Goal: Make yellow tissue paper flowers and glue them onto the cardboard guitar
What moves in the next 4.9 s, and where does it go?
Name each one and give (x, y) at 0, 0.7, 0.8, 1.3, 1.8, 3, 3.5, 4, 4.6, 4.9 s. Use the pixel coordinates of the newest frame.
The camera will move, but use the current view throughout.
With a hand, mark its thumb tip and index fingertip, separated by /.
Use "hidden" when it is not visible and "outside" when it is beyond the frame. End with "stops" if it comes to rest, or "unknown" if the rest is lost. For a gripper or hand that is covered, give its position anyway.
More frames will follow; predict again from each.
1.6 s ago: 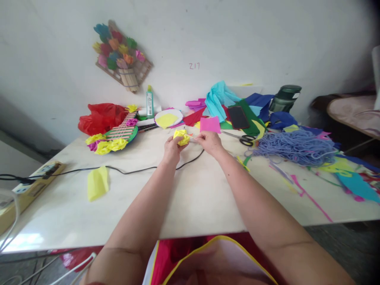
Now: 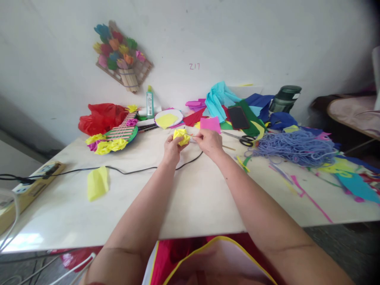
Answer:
yellow tissue paper flower: (182, 137) (182, 138) (182, 138) (179, 136) (175, 134) (178, 137) stops
left hand: (184, 137)/(180, 135) (185, 137)/(181, 136) (184, 137)/(180, 136) (183, 137)/(178, 135) (177, 135)/(174, 132) (179, 136)/(171, 131) (180, 137)/(175, 133) stops

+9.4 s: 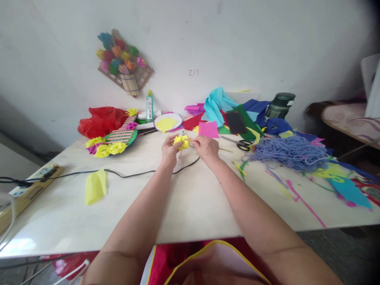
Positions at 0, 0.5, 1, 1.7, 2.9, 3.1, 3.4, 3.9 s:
right hand: (193, 141)/(193, 142) (192, 142)/(193, 145) (192, 143)/(192, 142) (193, 144)/(185, 140) stops

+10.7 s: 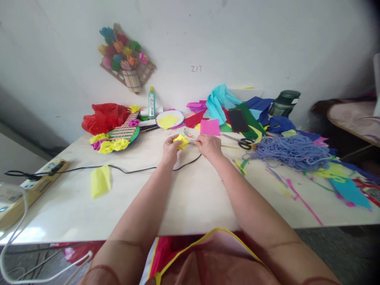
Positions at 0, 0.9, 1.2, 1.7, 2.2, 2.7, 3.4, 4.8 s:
thin wooden stick: (209, 144) (209, 143) (211, 137) (214, 136) (214, 133) (213, 134) (210, 135) (210, 142)
left hand: (182, 141)/(178, 136) (181, 141)/(178, 135) (184, 142)/(179, 133) (183, 145)/(182, 137) (182, 145)/(180, 139) (181, 146)/(182, 139) (181, 146)/(184, 140) (182, 147)/(186, 142)
right hand: (196, 141)/(195, 141) (198, 140)/(196, 141) (199, 136)/(197, 137) (203, 136)/(198, 136) (204, 137)/(198, 138) (204, 138)/(197, 138) (201, 140)/(195, 140) (195, 147)/(194, 146)

